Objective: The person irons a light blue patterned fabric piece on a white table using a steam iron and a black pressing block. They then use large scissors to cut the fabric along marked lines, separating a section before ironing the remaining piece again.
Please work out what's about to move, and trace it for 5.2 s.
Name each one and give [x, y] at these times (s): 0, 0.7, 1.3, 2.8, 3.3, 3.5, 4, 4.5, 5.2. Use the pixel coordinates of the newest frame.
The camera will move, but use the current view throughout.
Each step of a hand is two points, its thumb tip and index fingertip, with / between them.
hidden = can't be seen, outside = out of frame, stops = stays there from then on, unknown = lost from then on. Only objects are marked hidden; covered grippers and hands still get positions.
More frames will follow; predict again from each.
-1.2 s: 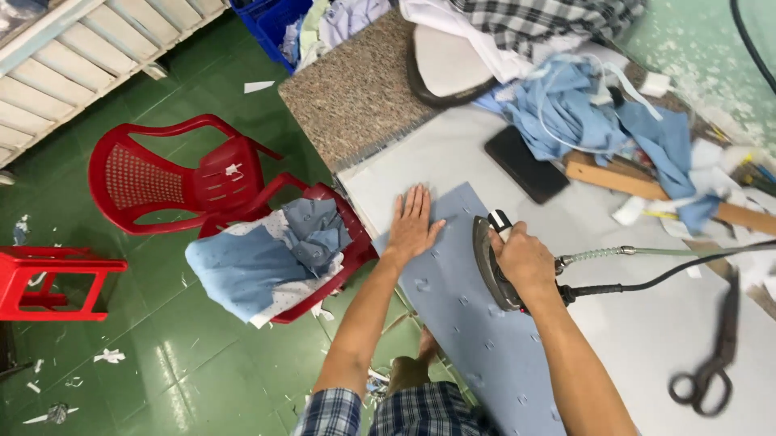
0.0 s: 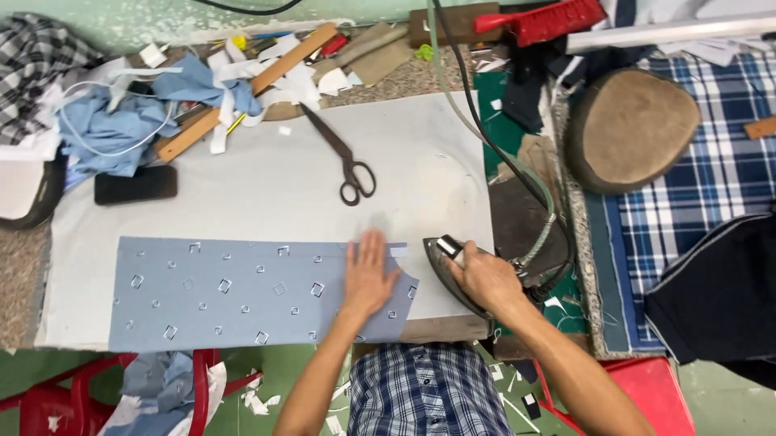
steam iron: [461, 276] [530, 227] [528, 220] stops
light blue square-patterned fabric piece: [257, 292] [257, 292] [276, 293] [279, 257] [289, 244] stops
large dark scissors: [343, 155] [343, 155] [343, 155] [345, 145] [392, 287] [384, 325] [340, 339] [324, 337] [286, 337]
left hand: [402, 268]/[385, 237] [424, 277]/[411, 244] [204, 255]/[194, 238] [330, 283]/[304, 254] [284, 348]/[289, 340] [304, 337]/[306, 337] [308, 339]/[308, 340] [289, 334]/[288, 335] [288, 334]/[283, 332]
right hand: [446, 263]/[468, 265] [529, 269]/[556, 227] [378, 258]/[381, 230] [373, 176]/[365, 150] [425, 313]/[429, 295] [410, 340]/[424, 335] [366, 353]/[383, 353] [348, 349]/[370, 352] [308, 350]/[333, 352]

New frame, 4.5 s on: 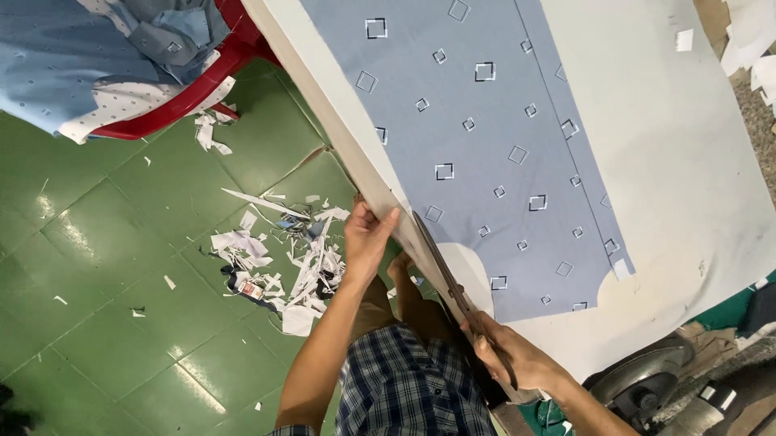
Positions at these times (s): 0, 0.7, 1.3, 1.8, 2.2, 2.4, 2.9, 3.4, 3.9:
large dark scissors: [456, 291] [435, 252] [421, 212] [403, 169] [394, 143] [388, 130] [369, 98] [350, 66] [325, 30]
left hand: [396, 213]/[387, 206] [398, 214]/[391, 202] [393, 207]/[381, 194] [369, 156]/[352, 137] [370, 154]/[342, 119] [371, 157]/[338, 120] [372, 154]/[355, 130] [356, 124]/[289, 82] [339, 91]/[282, 42]
right hand: [476, 339]/[455, 331] [453, 302]/[437, 301] [436, 263]/[431, 268] [420, 217]/[419, 232] [411, 189]/[407, 203] [404, 175]/[407, 194] [384, 133]/[393, 166] [368, 98]/[380, 141] [341, 67]/[358, 112]

